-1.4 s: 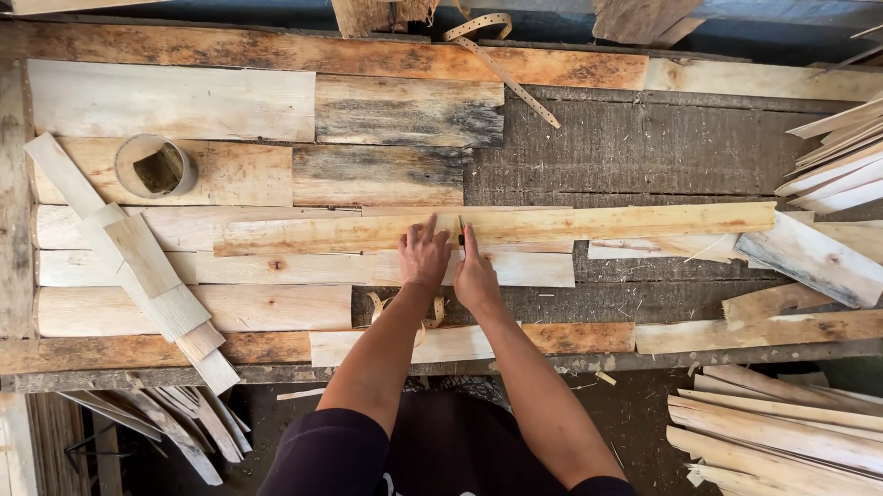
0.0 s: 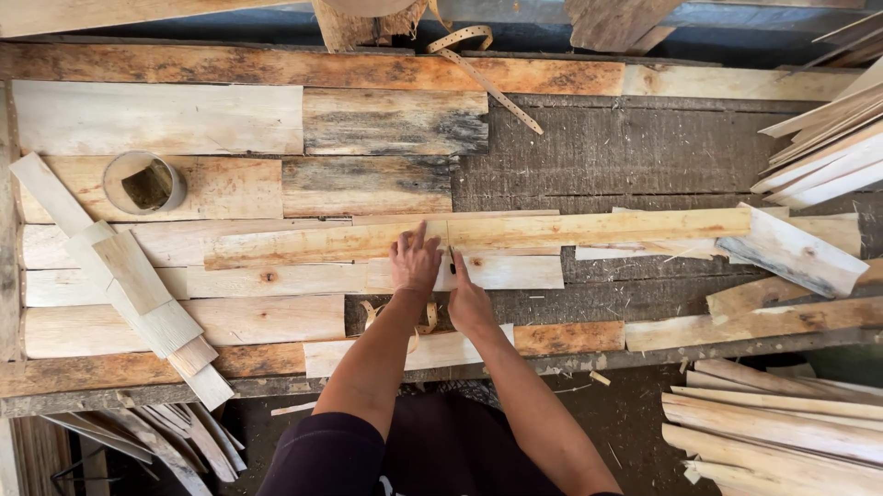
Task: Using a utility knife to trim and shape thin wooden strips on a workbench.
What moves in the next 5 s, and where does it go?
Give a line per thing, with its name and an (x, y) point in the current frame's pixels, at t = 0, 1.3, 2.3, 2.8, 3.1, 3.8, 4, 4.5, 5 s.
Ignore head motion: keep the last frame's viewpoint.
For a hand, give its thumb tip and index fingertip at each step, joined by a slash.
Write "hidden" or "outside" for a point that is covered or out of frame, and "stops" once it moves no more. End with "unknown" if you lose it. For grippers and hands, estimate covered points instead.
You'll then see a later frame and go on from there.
red utility knife: (451, 262) (460, 265) (543, 201) (494, 216) (482, 218) (473, 220) (474, 224) (485, 231) (513, 194)
long yellowish wood strip: (600, 227) (600, 227) (624, 210) stops
shorter yellowish wood strip: (326, 244) (326, 244) (351, 230) (353, 238) (347, 234) stops
left hand: (442, 255)/(438, 243) (434, 252)/(445, 229) (461, 215)/(464, 182) (451, 216)/(463, 201) (453, 222)/(465, 209) (452, 231)/(458, 205) (452, 233)/(458, 206) (452, 229)/(460, 205) (450, 224)/(460, 206)
right hand: (457, 294)/(464, 251) (460, 292)/(469, 255) (539, 217)/(551, 192) (504, 234)/(503, 205) (491, 245)/(492, 209) (482, 247)/(480, 210) (480, 249)/(480, 211) (491, 255)/(492, 220) (511, 213)/(520, 201)

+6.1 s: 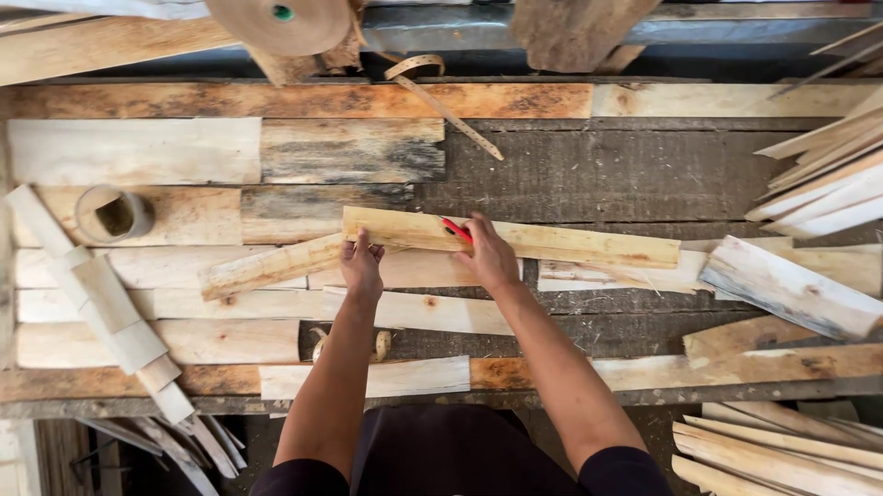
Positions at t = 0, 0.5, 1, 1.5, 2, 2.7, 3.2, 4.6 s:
red utility knife: (457, 230) (389, 239) (318, 256) (320, 257) (369, 262) (520, 278) (668, 267) (489, 323)
long yellowish wood strip: (510, 240) (440, 243) (370, 246) (352, 253) (403, 260) (534, 285) (672, 271) (718, 294)
shorter yellowish wood strip: (297, 262) (245, 275) (261, 288) (264, 291) (300, 286) hidden hidden hidden
left hand: (360, 229)/(363, 235) (279, 272)/(296, 270) (286, 276)/(300, 278) (285, 278)/(289, 281) (317, 276)/(318, 278) (390, 265)/(397, 265) (524, 265)/(494, 253) (391, 367)/(354, 354)
right hand: (452, 256)/(465, 226) (396, 269)/(395, 226) (332, 285)/(319, 241) (331, 283)/(322, 238) (376, 293)/(375, 247) (518, 312)/(529, 275) (662, 298)/(675, 258) (484, 329)/(492, 321)

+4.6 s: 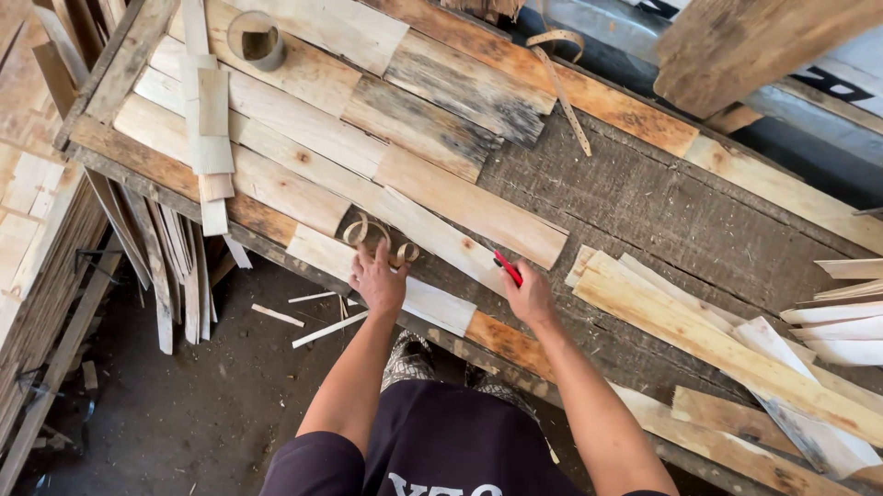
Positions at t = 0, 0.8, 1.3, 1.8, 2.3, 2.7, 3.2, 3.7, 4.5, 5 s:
red utility knife: (508, 269) (486, 232) (647, 217) (561, 211) (482, 161) (469, 144) (473, 148) (472, 147) (471, 163) (475, 150)
pale wood strip with a knot: (453, 242) (453, 242) (454, 252) (441, 258) stops
curled scrap of brown paper tape: (377, 241) (448, 249) (612, 204) (603, 195) stops
left hand: (407, 268)/(384, 241) (450, 252)/(459, 227) (475, 242)/(477, 233) (458, 212)/(458, 200) (449, 172)/(460, 146) (447, 171)/(462, 142) (447, 170)/(463, 142) (454, 170)/(467, 143) (448, 166)/(470, 143) (448, 167)/(468, 142)
right hand: (501, 269)/(510, 270) (460, 237)/(461, 237) (617, 205)/(620, 205) (549, 216)/(542, 224) (473, 177)/(491, 155) (461, 163)/(484, 139) (464, 165)/(490, 146) (455, 162)/(471, 166) (461, 180)/(470, 183) (467, 165)/(476, 167)

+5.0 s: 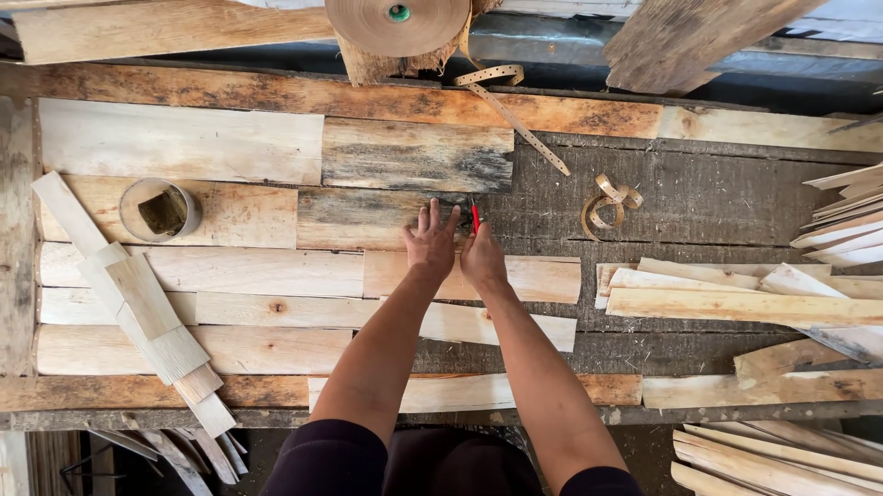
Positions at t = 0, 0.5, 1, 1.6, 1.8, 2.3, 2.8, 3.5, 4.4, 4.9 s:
red utility knife: (475, 218) (475, 220) (512, 236) (526, 254) stops
right hand: (471, 234)/(479, 230) (472, 240)/(484, 226) (513, 249)/(518, 243) (461, 197)/(485, 191) (463, 205)/(477, 201) (461, 197)/(471, 191) (486, 200)/(489, 199) (473, 220)/(474, 215) (464, 223)/(468, 218) (488, 209)/(487, 205)

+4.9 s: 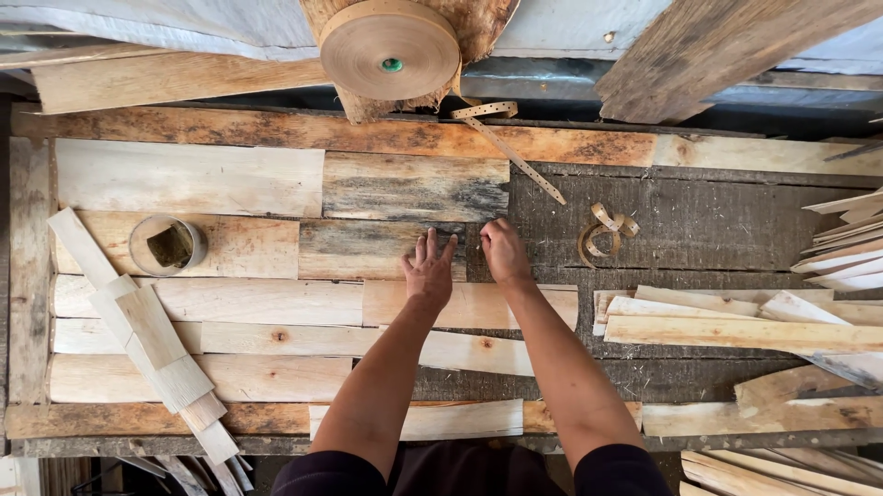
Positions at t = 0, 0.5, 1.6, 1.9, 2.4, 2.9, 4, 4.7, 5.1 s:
pale wood strip with a knot: (475, 353) (475, 353) (478, 361) (486, 367) (486, 367) (484, 354) (516, 325) (517, 363) (520, 358)
left hand: (442, 268)/(452, 234) (443, 269)/(451, 234) (424, 361)/(432, 352) (414, 384)/(419, 378) (423, 392)/(423, 382) (418, 393)/(416, 382) (426, 374)/(434, 374) (433, 373)/(420, 371) (429, 346)/(412, 316)
right hand: (484, 239)/(483, 234) (478, 233)/(482, 228) (467, 392)/(470, 389) (466, 434)/(469, 427) (484, 414)/(490, 406) (496, 366)/(488, 348) (507, 345)/(506, 335) (478, 394)/(486, 354) (516, 314)/(524, 288)

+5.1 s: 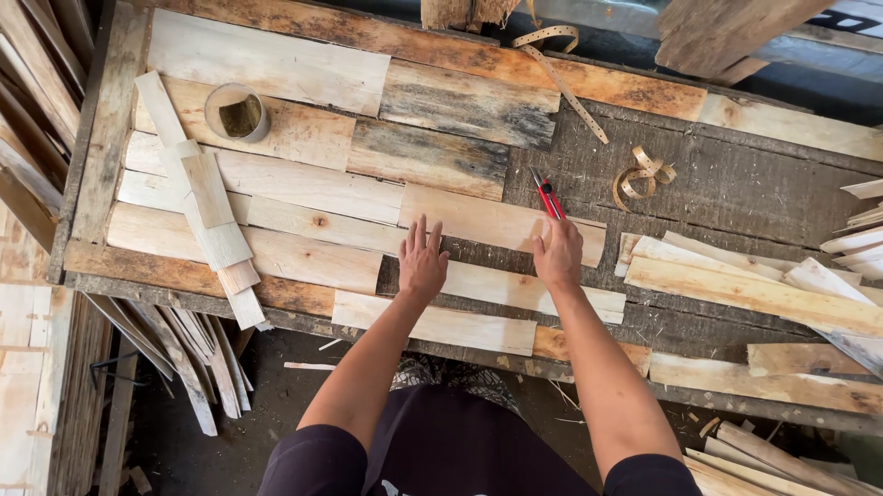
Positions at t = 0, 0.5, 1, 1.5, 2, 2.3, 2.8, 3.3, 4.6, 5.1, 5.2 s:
red utility knife: (549, 200) (548, 184) (545, 196) (523, 268) (489, 274) (461, 257) (453, 243) (453, 239) (426, 229) (316, 242) (308, 242)
left hand: (447, 253)/(437, 222) (451, 239)/(446, 203) (445, 233)/(447, 206) (423, 264)/(424, 249) (390, 286)/(389, 269) (331, 264)/(334, 246) (310, 243)/(299, 212) (312, 246)/(303, 213) (272, 242)/(270, 237) (222, 251)/(202, 251) (227, 250)/(217, 252)
right hand: (535, 238)/(548, 213) (542, 216)/(560, 187) (549, 216)/(559, 193) (525, 276)/(531, 267) (486, 276)/(485, 269) (456, 262)/(458, 254) (445, 249)/(457, 250) (441, 249)/(452, 245) (416, 231)/(422, 238) (311, 251)/(317, 253) (305, 252)/(311, 254)

